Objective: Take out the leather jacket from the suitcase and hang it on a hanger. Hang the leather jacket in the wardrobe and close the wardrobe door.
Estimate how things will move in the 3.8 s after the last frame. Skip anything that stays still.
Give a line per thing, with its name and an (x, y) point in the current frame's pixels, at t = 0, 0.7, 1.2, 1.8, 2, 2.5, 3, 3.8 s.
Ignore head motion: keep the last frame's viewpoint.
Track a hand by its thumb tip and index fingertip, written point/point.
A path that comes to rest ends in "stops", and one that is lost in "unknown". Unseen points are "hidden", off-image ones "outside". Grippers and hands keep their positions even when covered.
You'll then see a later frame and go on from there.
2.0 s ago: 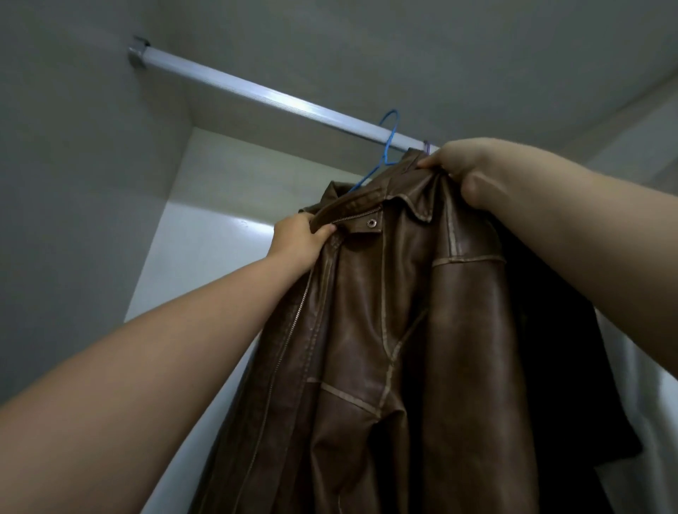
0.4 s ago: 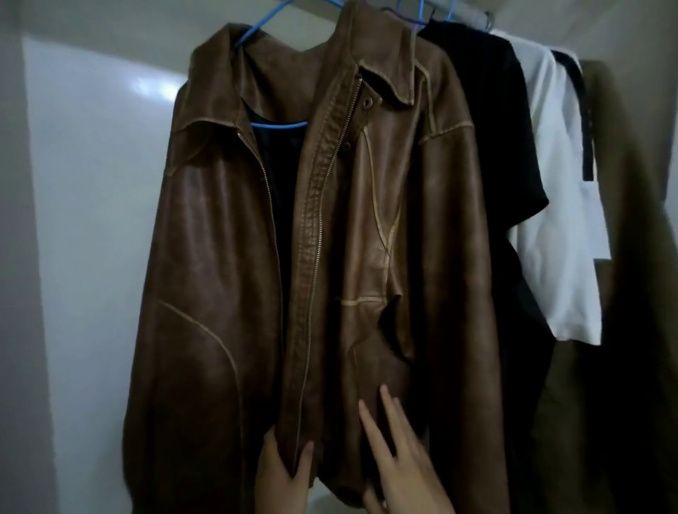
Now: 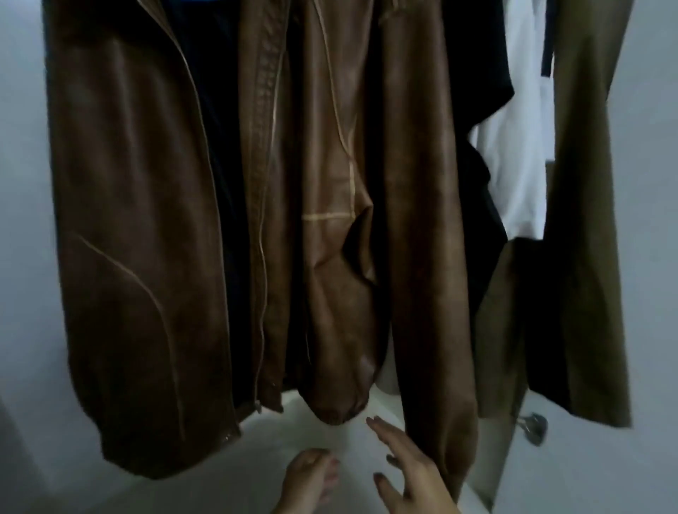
white wardrobe door with black handle: (641, 318) (641, 318) (641, 318) (641, 318) (641, 318) (600, 295) (603, 275) (571, 260)
left hand: (330, 455)/(333, 460) outside outside outside outside outside outside unknown
right hand: (371, 467)/(369, 411) outside outside outside outside outside outside outside

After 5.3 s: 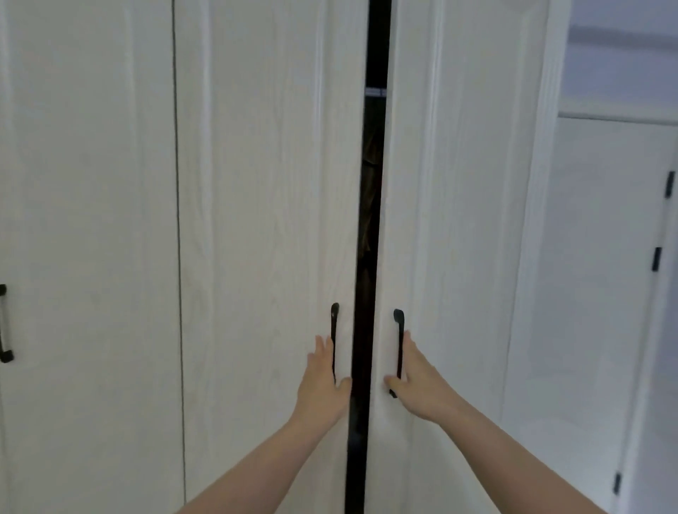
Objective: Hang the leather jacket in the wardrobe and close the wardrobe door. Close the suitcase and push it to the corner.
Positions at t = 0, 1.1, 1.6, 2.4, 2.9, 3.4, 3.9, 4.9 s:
white wardrobe door with black handle: (456, 244) (440, 233) (437, 241) (428, 331) (428, 331) hidden hidden hidden
white wardrobe door with black handle: (270, 238) (264, 228) (266, 235) (299, 398) hidden hidden hidden hidden
left hand: (348, 371)/(327, 330) (340, 352)/(333, 318) (334, 352)/(337, 313) outside outside outside outside outside
right hand: (381, 372)/(396, 325) (357, 342)/(379, 312) (359, 346)/(378, 310) outside outside unknown

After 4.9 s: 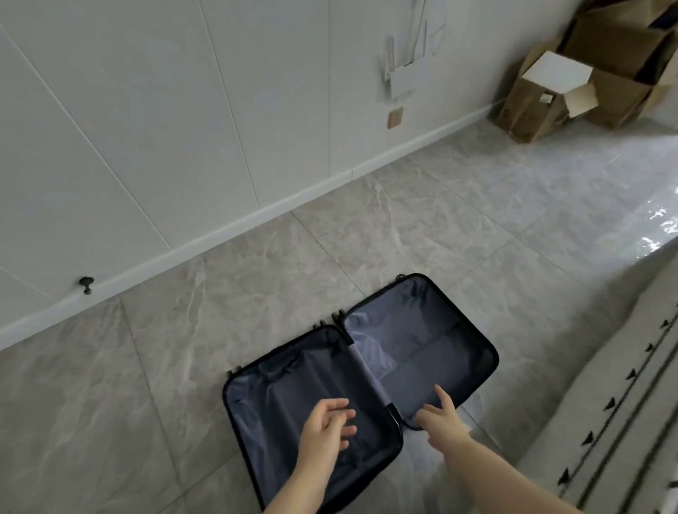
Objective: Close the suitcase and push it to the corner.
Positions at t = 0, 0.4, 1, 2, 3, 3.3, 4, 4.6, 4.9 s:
blue hard-shell suitcase: (366, 382) (366, 382) (363, 386) (343, 361) (330, 399) (328, 395) (350, 380) (349, 397) (356, 383)
left hand: (340, 416)/(349, 408) (359, 405)/(365, 397) (384, 412)/(375, 399) (270, 374)/(289, 362) unknown
right hand: (417, 418)/(435, 389) (412, 406)/(444, 396) (436, 402)/(439, 405) (408, 362)/(416, 345) (364, 454)/(362, 465) (396, 398)/(388, 425) (326, 408)/(326, 365) (398, 421)/(363, 392) (384, 431)/(367, 379)

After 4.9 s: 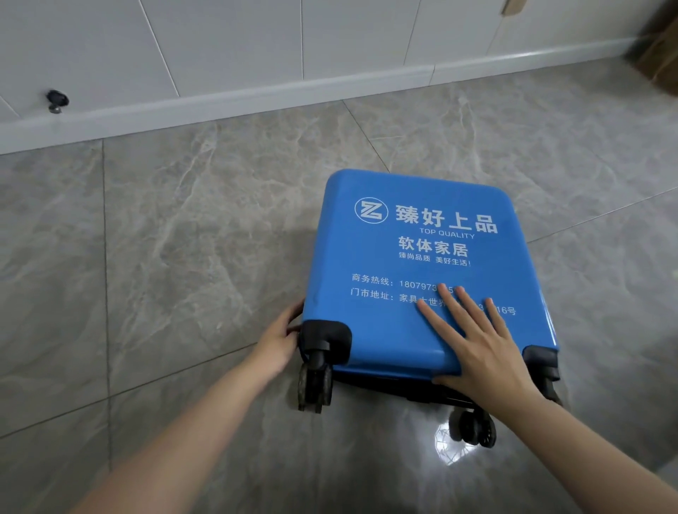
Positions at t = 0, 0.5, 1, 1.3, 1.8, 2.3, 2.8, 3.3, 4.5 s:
blue hard-shell suitcase: (426, 281) (423, 287) (424, 288) (425, 287) (402, 276) (393, 272) (391, 276) (403, 281) (327, 281)
left hand: (301, 331)/(305, 298) (298, 313)/(306, 292) (306, 320)/(305, 305) (291, 325)/(303, 331) (309, 378)/(316, 393) (356, 379)/(354, 378) (361, 390)/(353, 381) (536, 394)/(516, 382) (383, 366)/(355, 363)
right hand: (434, 393)/(427, 301) (427, 400)/(425, 318) (427, 397)/(425, 318) (428, 394)/(427, 315) (397, 374)/(400, 299) (382, 360)/(381, 311) (351, 377)/(338, 385) (360, 398)/(359, 404) (362, 381)/(369, 383)

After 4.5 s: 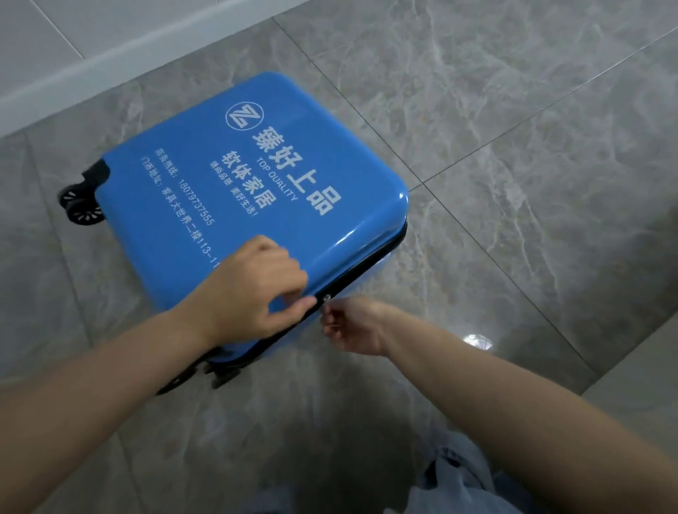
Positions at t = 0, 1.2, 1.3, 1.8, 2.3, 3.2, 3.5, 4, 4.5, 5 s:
blue hard-shell suitcase: (249, 217) (129, 332) (124, 336) (126, 339) (133, 340) (162, 309) (167, 283) (173, 286) (199, 244) (222, 218)
left hand: (316, 290)/(288, 295) (302, 280)/(265, 207) (292, 293)/(264, 219) (296, 312)/(278, 242) (296, 315)/(283, 245) (323, 235)/(291, 175) (310, 205)/(277, 151) (299, 294)/(280, 217) (325, 290)/(313, 207) (344, 266)/(330, 179)
right hand: (326, 313)/(327, 313) (355, 285)/(341, 274) (340, 264)/(329, 243) (277, 237)/(264, 237) (278, 249)/(270, 253) (335, 276)/(340, 280) (333, 271)/(338, 275) (335, 248)/(336, 251) (368, 323)/(372, 316) (266, 335)/(269, 337)

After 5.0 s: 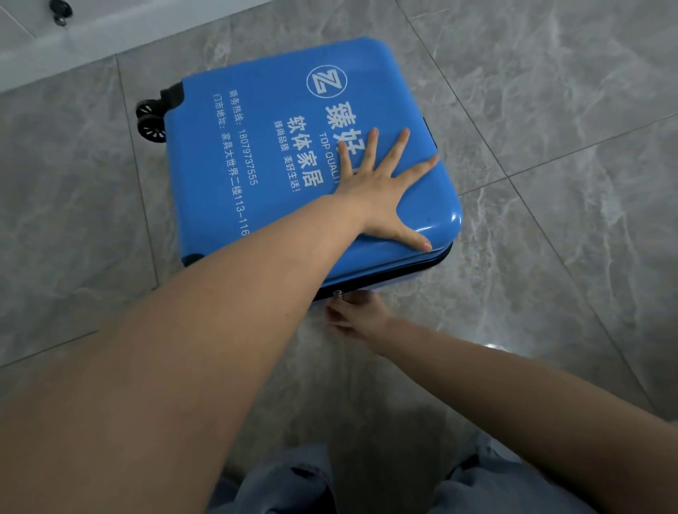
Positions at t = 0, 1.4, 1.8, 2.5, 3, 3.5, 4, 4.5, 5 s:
blue hard-shell suitcase: (312, 175) (283, 202) (235, 235) (222, 243) (222, 246) (244, 159) (312, 20) (524, 252) (638, 314)
left hand: (431, 248)/(433, 153) (402, 304)/(434, 224) (403, 273)/(372, 232) (360, 286)/(350, 206) (362, 291)/(358, 213) (344, 208)/(358, 70) (241, 47)/outside (380, 299)/(376, 118) outside
right hand: (327, 300)/(330, 303) (436, 268)/(448, 282) (392, 337)/(396, 327) (376, 251)/(387, 260) (380, 261)/(369, 263) (439, 180)/(434, 196) (534, 15)/outside outside outside

